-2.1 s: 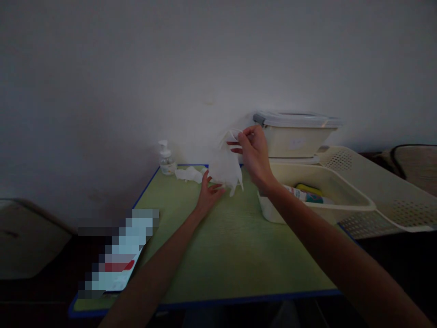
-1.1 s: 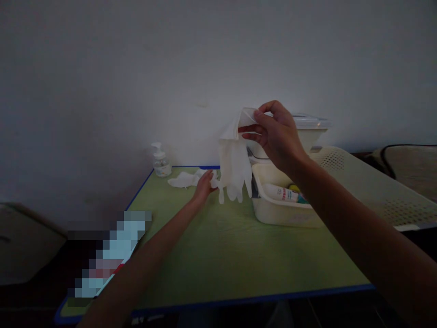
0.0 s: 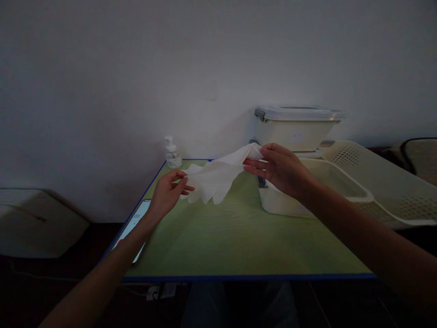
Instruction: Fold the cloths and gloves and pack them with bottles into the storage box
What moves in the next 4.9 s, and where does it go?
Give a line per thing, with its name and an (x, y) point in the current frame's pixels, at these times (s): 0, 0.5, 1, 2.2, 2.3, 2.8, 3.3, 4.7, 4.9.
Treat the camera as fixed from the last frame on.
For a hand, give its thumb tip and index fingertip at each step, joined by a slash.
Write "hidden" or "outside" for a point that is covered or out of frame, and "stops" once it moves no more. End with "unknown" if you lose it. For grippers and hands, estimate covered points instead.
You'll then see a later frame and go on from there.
white disposable glove: (218, 178) (209, 186) (220, 224) (225, 223) stops
left hand: (190, 178)/(187, 179) (172, 173)/(173, 173) (206, 197)/(211, 191) (183, 222)/(189, 212) (183, 220)/(189, 210) (182, 217)/(185, 210) (228, 226)/(225, 209) (199, 219)/(201, 204) (197, 217)/(200, 203)
right hand: (256, 149)/(264, 149) (245, 189)/(252, 180) (260, 224)/(264, 226) (271, 220)/(263, 221) (271, 221)/(263, 221) (272, 221)/(264, 221) (241, 222)/(231, 209) (254, 232)/(252, 212) (256, 236)/(253, 214)

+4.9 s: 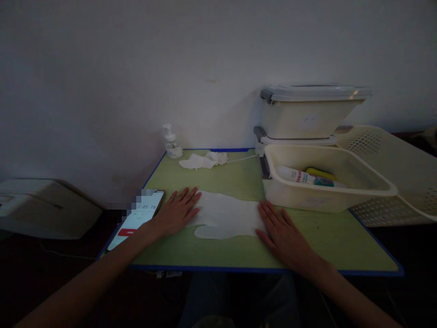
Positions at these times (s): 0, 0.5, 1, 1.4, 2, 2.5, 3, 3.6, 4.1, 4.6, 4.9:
white disposable glove: (203, 160) (203, 160) (203, 160) (203, 160) (210, 153) (222, 130) hidden (168, 164) (203, 158) (202, 154) (214, 155)
left hand: (197, 208)/(201, 194) (196, 200)/(199, 192) (193, 168)/(193, 163) (198, 164)/(198, 155) (205, 152)/(204, 148) (209, 119)/(210, 120) (212, 105)/(211, 111) (211, 145)/(209, 152) (224, 186)/(217, 160) (216, 177)/(217, 171) (203, 168)/(206, 173)
right hand: (258, 229)/(256, 206) (258, 229)/(257, 206) (260, 229)/(258, 204) (260, 229)/(258, 204) (262, 228)/(259, 204) (264, 230)/(261, 203) (259, 205)/(254, 189) (214, 156)/(220, 165) (225, 116)/(232, 132) (238, 112)/(240, 125) (265, 122)/(270, 118)

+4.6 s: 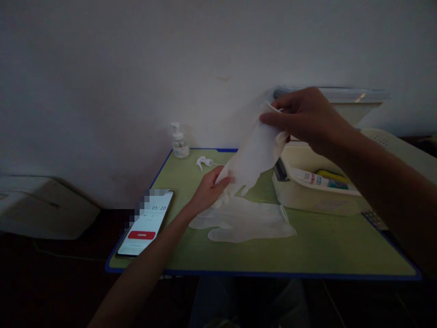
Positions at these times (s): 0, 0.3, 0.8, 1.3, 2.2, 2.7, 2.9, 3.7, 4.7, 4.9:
white disposable glove: (254, 157) (261, 158) (263, 173) (240, 203) (238, 216) (239, 217) (240, 216) (237, 208) (242, 210) (242, 210)
left hand: (233, 179)/(233, 173) (220, 169)/(221, 174) (209, 161)/(209, 169) (193, 178)/(191, 188) (215, 190)/(210, 196) (215, 193)/(213, 196) (218, 193)/(217, 189) (285, 238)/(285, 221) (286, 248)/(287, 223) (283, 243)/(287, 224)
right hand: (264, 112)/(263, 125) (290, 123)/(294, 119) (327, 148)/(342, 146) (288, 215)/(281, 194) (286, 234)/(273, 211) (285, 233)/(272, 213) (285, 233)/(273, 212) (287, 232)/(271, 212) (291, 217)/(278, 205) (262, 211)/(256, 192)

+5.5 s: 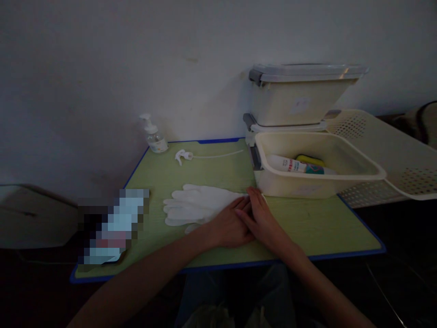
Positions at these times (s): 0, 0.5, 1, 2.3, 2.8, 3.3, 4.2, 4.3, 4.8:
left hand: (259, 233)/(264, 205) (247, 234)/(247, 206) (202, 224)/(205, 203) (168, 214)/(168, 218) (169, 213)/(167, 209) (170, 215)/(168, 201) (169, 218)/(169, 206) (169, 218)/(168, 209) (166, 215)/(167, 215)
right hand: (237, 208)/(243, 188) (243, 205)/(241, 190) (233, 214)/(236, 195) stops

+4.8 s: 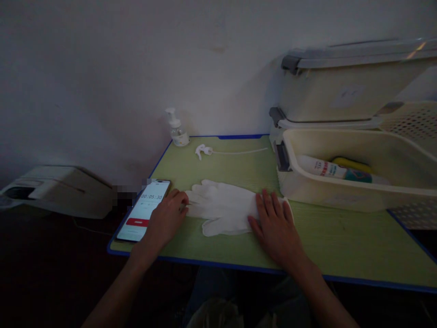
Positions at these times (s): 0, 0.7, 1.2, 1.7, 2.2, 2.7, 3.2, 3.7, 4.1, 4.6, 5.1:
left hand: (186, 207)/(186, 207) (204, 222)/(202, 226) (204, 223)/(201, 217) (200, 224)/(203, 226) (191, 190)/(190, 192) (194, 186)/(192, 185) (190, 189)/(184, 192) (186, 198)/(184, 197) (187, 198)/(185, 193) (205, 181)/(203, 182) (205, 181)/(204, 180)

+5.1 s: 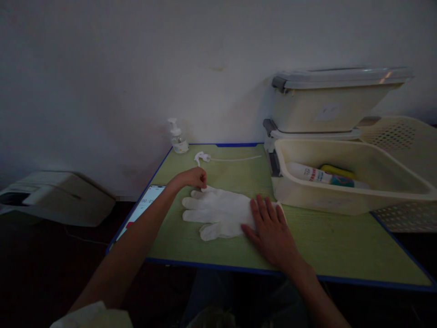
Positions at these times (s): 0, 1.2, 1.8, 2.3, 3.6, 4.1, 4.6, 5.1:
left hand: (203, 187)/(202, 185) (193, 193)/(192, 193) (193, 193)/(194, 189) (191, 192)/(191, 187) (206, 195)/(210, 197) (206, 196)/(209, 197) (209, 196)/(210, 198) (241, 219)/(241, 200)
right hand: (242, 222)/(251, 201) (243, 222)/(252, 201) (243, 222)/(252, 201) (242, 224)/(253, 201) (277, 220)/(274, 210) (286, 224)/(276, 218) (282, 223)/(274, 217) (249, 215)/(247, 199)

